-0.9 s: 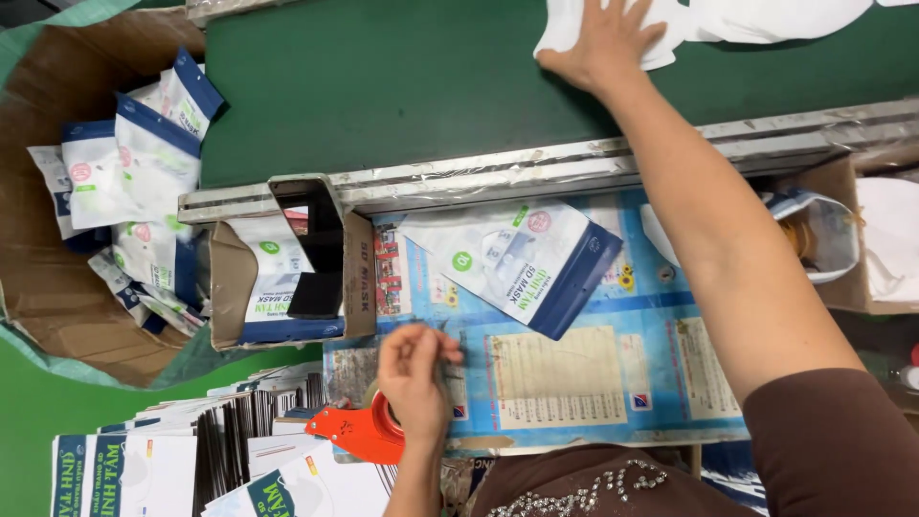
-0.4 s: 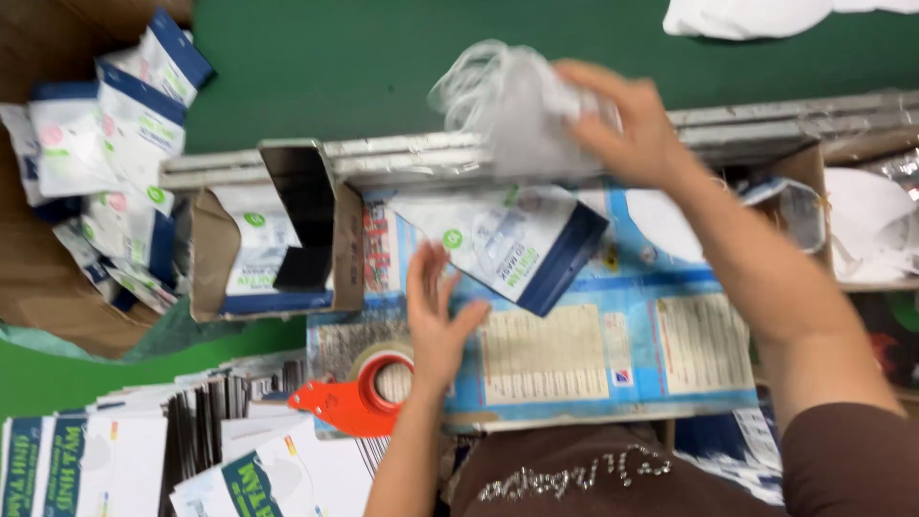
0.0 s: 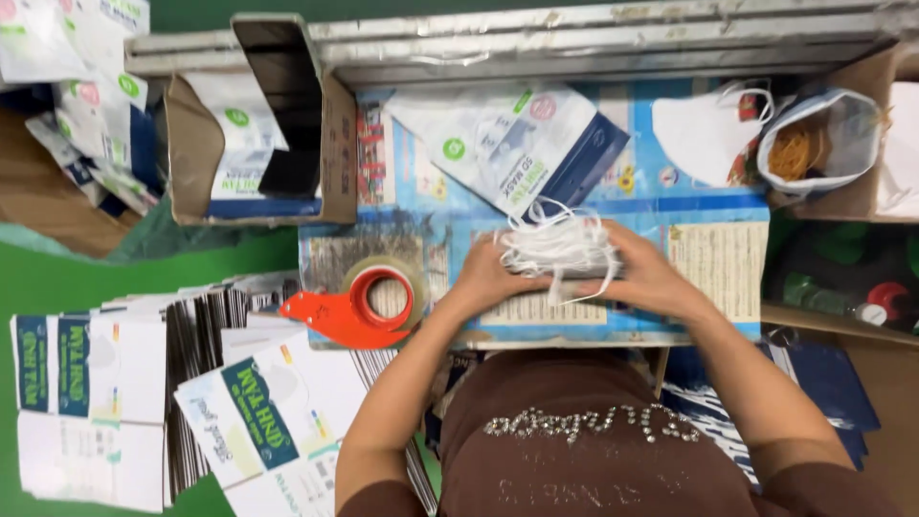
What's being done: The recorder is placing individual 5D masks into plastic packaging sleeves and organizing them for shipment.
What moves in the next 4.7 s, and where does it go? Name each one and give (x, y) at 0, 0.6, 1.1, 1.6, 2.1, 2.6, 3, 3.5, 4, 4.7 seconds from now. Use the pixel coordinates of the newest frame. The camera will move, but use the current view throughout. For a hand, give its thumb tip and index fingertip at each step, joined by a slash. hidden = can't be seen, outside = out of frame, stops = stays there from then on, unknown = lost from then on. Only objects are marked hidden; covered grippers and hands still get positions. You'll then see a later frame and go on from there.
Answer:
stack of white masks: (557, 251) (583, 308) (614, 287) (689, 194) (625, 159) (672, 229) (659, 270) hidden hidden hidden
white and blue mask pouch: (524, 151) (524, 151) (524, 151) (521, 149) (512, 167) (551, 180) (578, 249) (634, 295) (653, 285) (652, 271)
left hand: (548, 278)/(534, 251) (563, 294)/(571, 257) (576, 268)/(589, 244) (568, 189)/(571, 181) (551, 187)/(551, 178) (601, 245)/(580, 209) (635, 301)/(629, 256) (646, 297)/(636, 247) (641, 273)/(637, 269) (600, 207)/(588, 204)
right hand: (577, 292)/(575, 228) (585, 306)/(586, 266) (609, 290)/(609, 234) (642, 215)/(638, 191) (587, 193)/(583, 179) (614, 226)/(617, 199) (635, 271)/(626, 262) (628, 294)/(637, 279) (683, 269)/(683, 216) (666, 284)/(669, 290)

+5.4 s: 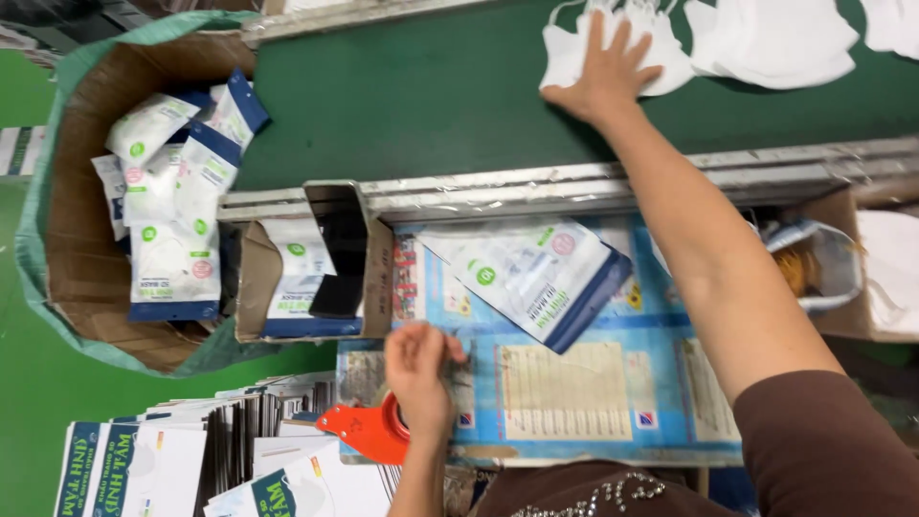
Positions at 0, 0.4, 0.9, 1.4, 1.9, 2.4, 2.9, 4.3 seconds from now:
stack of white masks: (615, 55) (522, 87) (535, 452) (557, 429) (612, 449) (623, 391) (664, 330) (649, 366)
white and blue mask pouch: (543, 280) (543, 280) (543, 280) (543, 280) (543, 280) (543, 280) (529, 272) (603, 362)
left hand: (435, 334)/(428, 330) (473, 342)/(455, 320) (583, 402)/(580, 361) (590, 442)/(585, 381) (605, 432)/(615, 406) (578, 362)/(586, 346) (569, 314)/(573, 305) (652, 406)/(645, 379)
right hand: (543, 100)/outside (575, 95)/(557, 64) (618, 417)/(608, 344) (615, 405)/(616, 361) (615, 413)/(609, 366) (625, 390)/(619, 348) (627, 329)/(629, 303) (623, 373)/(625, 352)

